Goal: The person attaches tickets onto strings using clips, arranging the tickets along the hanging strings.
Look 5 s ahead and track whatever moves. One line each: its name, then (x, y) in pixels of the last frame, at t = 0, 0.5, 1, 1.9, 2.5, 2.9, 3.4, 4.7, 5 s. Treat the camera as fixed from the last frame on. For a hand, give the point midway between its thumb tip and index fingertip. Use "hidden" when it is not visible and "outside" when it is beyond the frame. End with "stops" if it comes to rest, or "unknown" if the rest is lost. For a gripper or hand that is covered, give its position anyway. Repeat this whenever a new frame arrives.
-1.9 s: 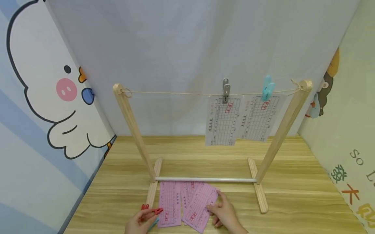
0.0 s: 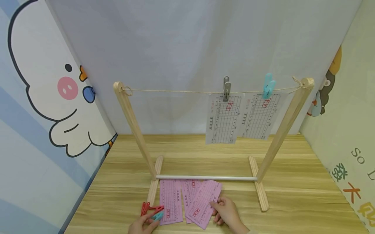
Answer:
pink paper ticket: (204, 205) (203, 205) (202, 204) (195, 195) (192, 189) (192, 184) (190, 178) (191, 157) (193, 150)
light blue plastic clip: (158, 216) (155, 205) (160, 205) (165, 203) (164, 196) (161, 185) (163, 170) (168, 134) (173, 122)
left hand: (157, 211) (155, 202) (159, 200) (165, 194) (165, 181) (163, 171) (164, 159) (168, 128) (172, 116)
right hand: (207, 199) (207, 200) (205, 198) (198, 190) (197, 185) (197, 181) (196, 176) (198, 158) (201, 152)

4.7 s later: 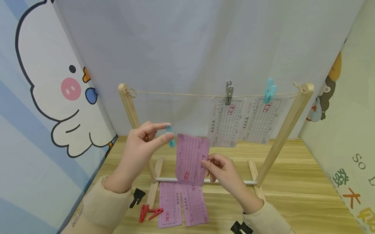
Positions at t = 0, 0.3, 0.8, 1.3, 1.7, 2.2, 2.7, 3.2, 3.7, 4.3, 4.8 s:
pink paper ticket: (192, 160) (194, 153) (197, 140) (200, 128) (201, 124) (199, 123) stops
light blue plastic clip: (171, 136) (176, 124) (181, 106) (189, 90) (196, 87) (198, 90) stops
left hand: (171, 130) (175, 118) (181, 98) (190, 82) (197, 79) (200, 82) (201, 84) stops
right hand: (199, 161) (202, 155) (206, 144) (208, 133) (208, 127) (207, 125) (206, 124) stops

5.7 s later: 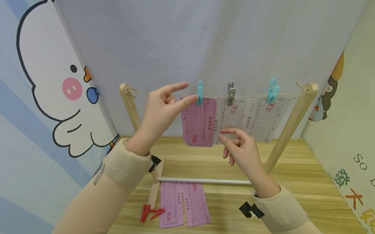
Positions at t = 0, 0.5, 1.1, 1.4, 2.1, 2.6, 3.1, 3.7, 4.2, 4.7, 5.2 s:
left hand: (191, 92) (181, 106) (175, 130) (172, 140) (161, 159) (156, 168) (154, 178) (157, 199) (156, 215) (157, 220) (155, 220)
right hand: (215, 133) (213, 145) (211, 161) (210, 167) (207, 183) (207, 188) (206, 194) (205, 199) (200, 204) (199, 214) (205, 217)

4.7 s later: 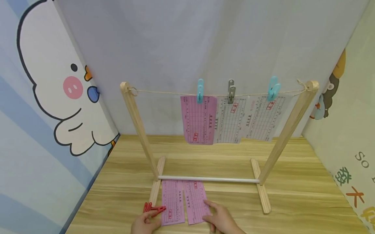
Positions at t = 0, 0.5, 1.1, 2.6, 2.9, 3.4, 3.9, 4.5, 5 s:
pink paper ticket: (197, 202) (202, 203) (207, 206) (209, 204) (210, 203) (210, 202) (213, 199) (215, 208) (213, 208)
red plastic clip: (159, 210) (159, 210) (162, 213) (161, 213) (160, 212) (158, 211) (159, 204) (158, 191) (155, 176)
left hand: (160, 210) (159, 209) (161, 211) (159, 212) (159, 210) (157, 203) (157, 195) (157, 180) (156, 167)
right hand: (200, 204) (205, 206) (210, 210) (210, 207) (210, 207) (210, 204) (214, 205) (220, 211) (217, 206)

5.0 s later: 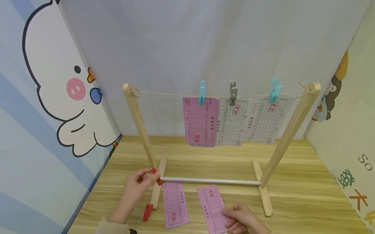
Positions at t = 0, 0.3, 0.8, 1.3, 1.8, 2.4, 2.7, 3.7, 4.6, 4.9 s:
pink paper ticket: (214, 210) (214, 211) (211, 208) (206, 190) (197, 172) (188, 154) (184, 146) (178, 126) (174, 120) (173, 121)
red plastic clip: (157, 177) (158, 175) (154, 164) (152, 149) (156, 136) (160, 115) (160, 105) (166, 85) (170, 93) (171, 94)
left hand: (157, 169) (158, 165) (154, 155) (153, 141) (155, 129) (159, 109) (159, 99) (166, 78) (172, 87) (173, 88)
right hand: (219, 209) (218, 209) (217, 203) (213, 188) (208, 172) (199, 156) (196, 151) (188, 134) (184, 129) (184, 129)

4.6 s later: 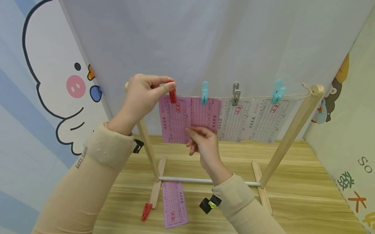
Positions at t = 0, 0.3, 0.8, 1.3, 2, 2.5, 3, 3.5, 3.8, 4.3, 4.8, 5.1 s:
left hand: (174, 86) (175, 87) (177, 88) (175, 88) (166, 97) (159, 112) (155, 129) (152, 144) (150, 153) (149, 166) (143, 179) (141, 187)
right hand: (185, 129) (185, 128) (185, 129) (186, 130) (192, 144) (193, 158) (191, 168) (190, 177) (190, 181) (188, 185) (188, 189) (187, 192)

